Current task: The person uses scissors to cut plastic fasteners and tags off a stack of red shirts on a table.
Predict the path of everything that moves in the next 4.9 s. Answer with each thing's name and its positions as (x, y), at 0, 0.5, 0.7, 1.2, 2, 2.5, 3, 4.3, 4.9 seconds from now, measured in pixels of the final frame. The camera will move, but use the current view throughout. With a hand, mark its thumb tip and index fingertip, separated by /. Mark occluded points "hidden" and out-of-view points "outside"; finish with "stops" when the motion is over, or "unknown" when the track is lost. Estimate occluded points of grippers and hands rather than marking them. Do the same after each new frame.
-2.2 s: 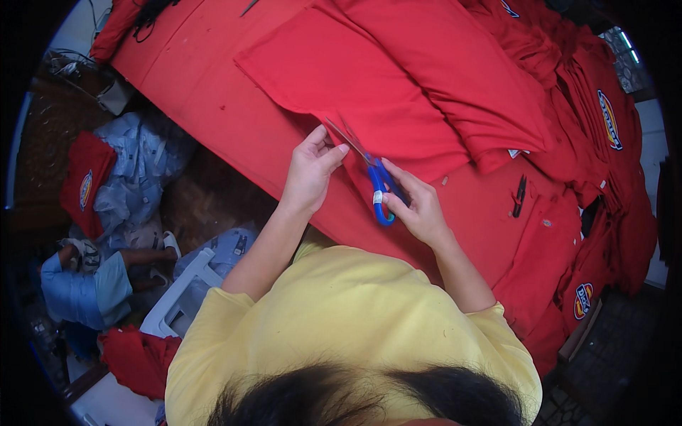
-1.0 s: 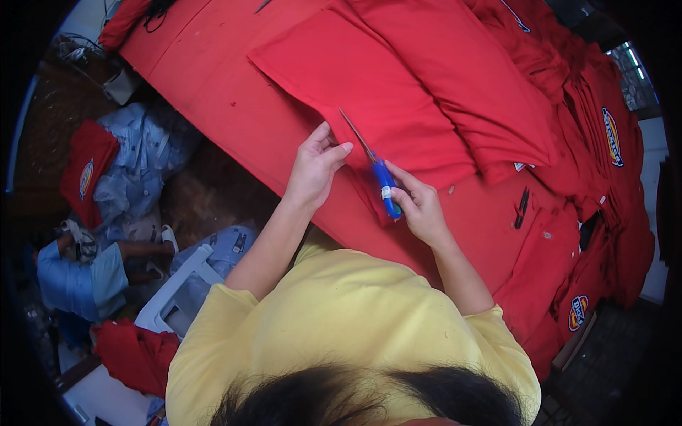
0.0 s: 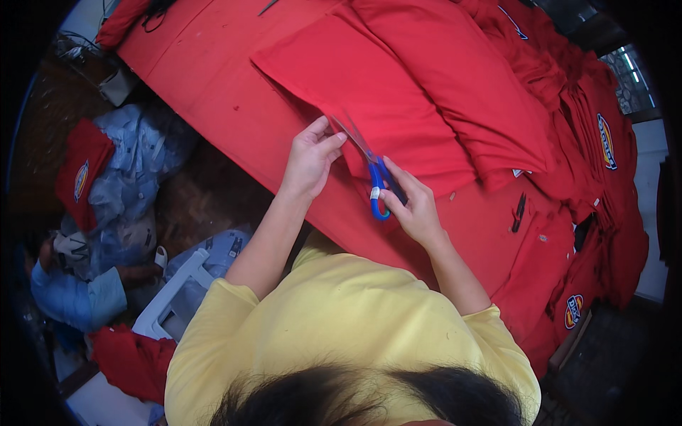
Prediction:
blue-handled scissors: (375, 170) (375, 163) (372, 153) (359, 141) (341, 127) (332, 114) (323, 102) (309, 92) (305, 94)
red shirt: (375, 106) (375, 104) (372, 102) (372, 104) (371, 100) (363, 99) (364, 99) (361, 96) (359, 95)
left hand: (343, 133)/(346, 114) (348, 135)/(346, 109) (347, 132)/(347, 107) (338, 123)/(341, 96) (315, 96)/(319, 76) (305, 89)/(307, 70) (307, 90)/(307, 66) (286, 70)/(289, 56) (279, 71)/(281, 54)
right hand: (382, 193)/(388, 158) (385, 182)/(387, 152) (381, 178)/(384, 151) (369, 166)/(374, 140) (352, 156)/(358, 129) (345, 144)/(350, 121) (335, 133)/(343, 105) (325, 123)/(330, 94) (324, 124)/(326, 96)

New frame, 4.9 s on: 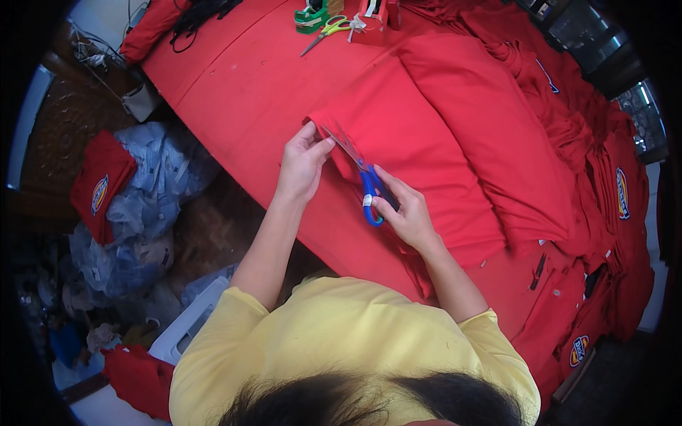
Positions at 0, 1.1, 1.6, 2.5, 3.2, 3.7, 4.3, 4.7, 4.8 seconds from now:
blue-handled scissors: (367, 176) (364, 167) (371, 159) (389, 175) (504, 314) stops
red shirt: (410, 168) (410, 167) (419, 169) (403, 164) (411, 176) (405, 190) (410, 167) (410, 173) (405, 158)
left hand: (333, 137)/(334, 116) (330, 133)/(328, 107) (344, 152)/(336, 112) (294, 115)/(290, 101) (285, 163)/(279, 144) (356, 203)/(355, 199) (389, 184)/(385, 154) (273, 140)/(254, 125) (267, 142)/(250, 126)
right hand: (376, 197)/(378, 166) (377, 186)/(372, 164) (381, 181)/(378, 158) (406, 195)/(398, 172) (508, 325)/(515, 312) (425, 273)/(430, 268) (368, 287)/(365, 273) (442, 276)/(432, 269) (479, 229)/(471, 219)

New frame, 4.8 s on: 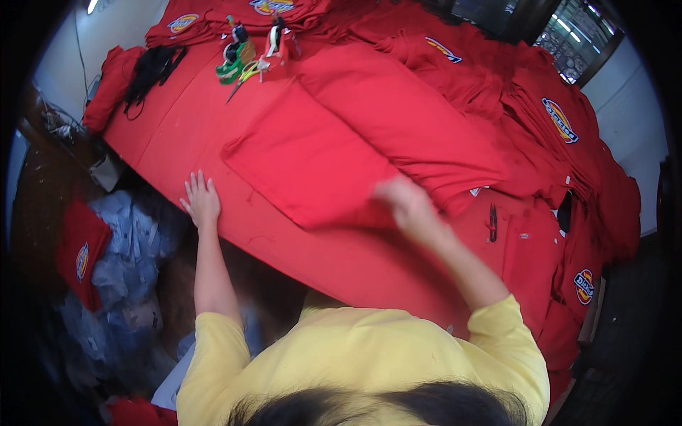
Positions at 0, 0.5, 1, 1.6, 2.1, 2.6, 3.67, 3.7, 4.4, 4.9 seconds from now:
red shirt: (320, 160) (392, 127) (391, 148) hidden hidden hidden hidden hidden hidden (325, 168)
stack of red shirts: (410, 122) (410, 122) (414, 133) (394, 135) (360, 182) (363, 173) (302, 83) (297, 84) (343, 164) (318, 170)
left hand: (214, 180)/(199, 171) (255, 171)/(253, 163) (375, 162)/(361, 152) (239, 194)/(243, 184) (282, 173)/(269, 158) (209, 138)/(209, 146) (84, 97)/(93, 79) (69, 103)/(78, 84) (219, 132)/(232, 120) (242, 141)/(230, 130)
right hand: (400, 197)/(386, 189) (476, 143)/(484, 144) (440, 173)/(455, 154) (340, 180)/(338, 168) (345, 232)/(352, 195) (415, 210)/(416, 198) outside outside (412, 40)/(415, 49) (373, 96)/(386, 81)

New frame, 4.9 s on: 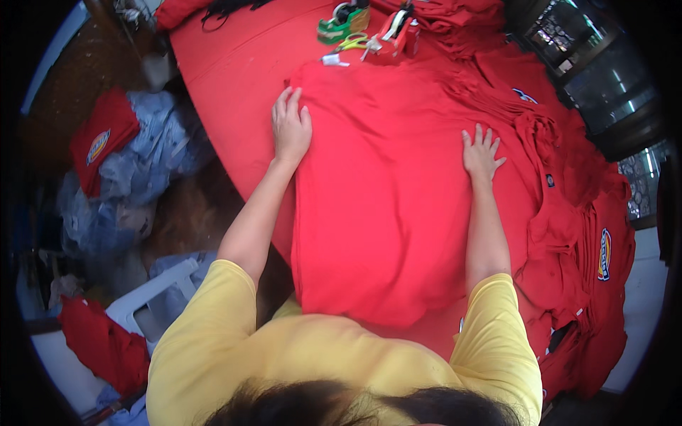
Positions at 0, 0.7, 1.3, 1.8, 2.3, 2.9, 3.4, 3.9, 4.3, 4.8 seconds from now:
blue-handled scissors: (461, 325) (461, 325) (464, 342) (458, 352) (440, 346) (361, 328) (336, 305) (336, 302) (343, 289) (351, 275)
red shirt: (384, 181) (400, 239) (401, 233) (404, 210) (399, 228) (399, 228) (400, 226) (404, 225) (407, 219) (410, 218)
stack of red shirts: (384, 192) (380, 243) stops
left hand: (316, 115)/(308, 97) (321, 260)/(309, 227) (315, 283)/(300, 286) (331, 314)/(340, 300) (303, 257)/(344, 269) (311, 260)/(321, 257) (317, 272)/(328, 256) (318, 276)/(329, 247) (321, 269)/(334, 235) (328, 255)/(342, 223)
right hand: (465, 136)/(483, 127) (420, 294)/(434, 275) (462, 345)/(478, 334) (447, 370)/(467, 357) (420, 365)/(435, 348) (342, 354)/(363, 330) (326, 332)/(348, 306) (328, 328)/(347, 302) (335, 320)/(347, 296) (343, 309)/(356, 282)

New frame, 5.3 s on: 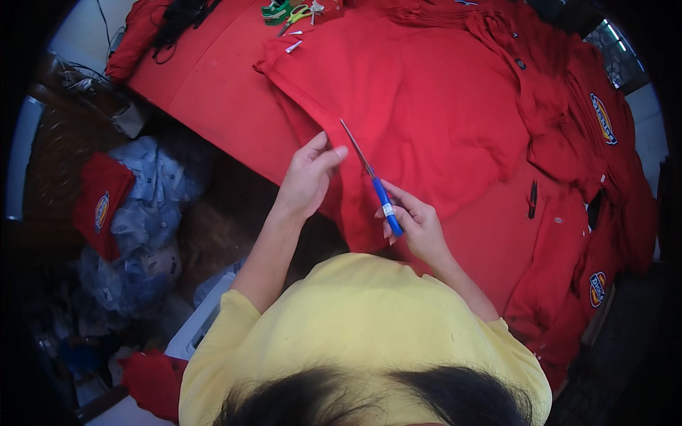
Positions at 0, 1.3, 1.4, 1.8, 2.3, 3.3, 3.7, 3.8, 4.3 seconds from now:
blue-handled scissors: (376, 183) (377, 163) (379, 158) (375, 159) (370, 151) (363, 140) (381, 123) stops
red shirt: (416, 128) (425, 118) (425, 116) (423, 116) (422, 114) (420, 113) (423, 121) stops
left hand: (345, 153)/(344, 122) (350, 134)/(344, 102) (356, 136)/(348, 104) (343, 127)/(336, 99) (337, 119)/(330, 91) (333, 116)/(327, 86) (350, 141)/(337, 112) (361, 153)/(348, 128) (310, 104)/(306, 98)
right hand: (387, 212)/(384, 184) (389, 187)/(386, 154) (389, 182)/(386, 149) (385, 179)/(383, 147) (381, 171)/(376, 142) (378, 160)/(367, 136) (381, 149)/(388, 116) (379, 147)/(390, 115) (388, 154)/(388, 122)

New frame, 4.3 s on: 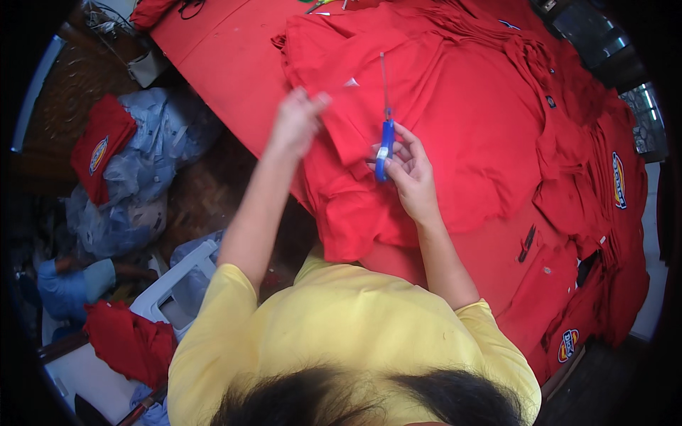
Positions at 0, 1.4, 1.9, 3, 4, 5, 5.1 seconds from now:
blue-handled scissors: (388, 128) (551, 211) (456, 237) (536, 259) (393, 246) (365, 236) (362, 233)
red shirt: (437, 133) (475, 119) (461, 149) stops
red shirt: hidden (368, 142) (363, 165) (361, 140) (363, 165) (365, 141) (363, 139)
left hand: (313, 91)/(310, 83) (325, 199)/(314, 200) (333, 253)/(336, 245) (330, 201)/(329, 206) (344, 242)/(336, 245) (335, 182)/(345, 168) (337, 184)/(346, 168)
right hand: (384, 161)/(392, 127) (541, 203)/(547, 199) (445, 250)/(462, 226) (527, 250)/(535, 249) (381, 264)/(397, 235) (362, 262)/(381, 228) (360, 257)/(379, 223)

